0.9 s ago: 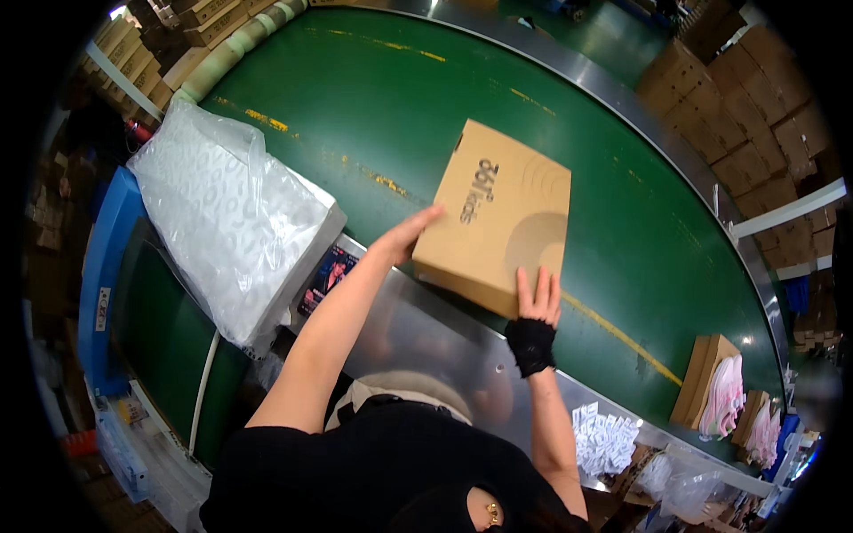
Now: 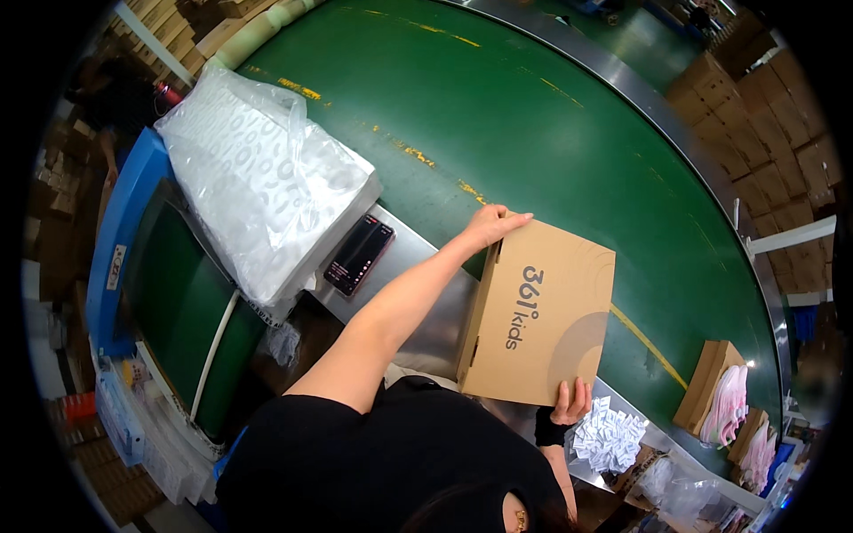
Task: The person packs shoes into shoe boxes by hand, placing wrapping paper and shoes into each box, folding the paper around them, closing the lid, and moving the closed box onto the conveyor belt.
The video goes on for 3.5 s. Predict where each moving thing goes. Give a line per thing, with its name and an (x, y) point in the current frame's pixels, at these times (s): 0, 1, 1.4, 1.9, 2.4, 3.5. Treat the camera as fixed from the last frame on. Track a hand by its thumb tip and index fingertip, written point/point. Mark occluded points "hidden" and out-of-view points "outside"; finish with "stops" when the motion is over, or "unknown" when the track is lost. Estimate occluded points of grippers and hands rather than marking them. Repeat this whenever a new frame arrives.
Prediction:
brown 361° kids shoe box: (540, 313) (443, 175) (211, 214) (182, 315) hidden hidden
brown cardboard shoe box: (710, 389) (710, 389) (710, 389) (710, 389) (710, 389) (669, 339)
pair of pink and white sneakers: (726, 404) (726, 404) (726, 404) (726, 404) (726, 404) (689, 350)
left hand: (528, 220)/(511, 222) (279, 156)/(337, 142) (143, 283)/(164, 252) (159, 296)/(179, 296) (464, 338)/(463, 293) (455, 338)/(460, 291)
right hand: (560, 388)/(567, 381) (560, 325)/(583, 302) (539, 335)/(552, 322) (539, 335)/(551, 323) (532, 336)/(546, 324) (605, 341)/(601, 350)

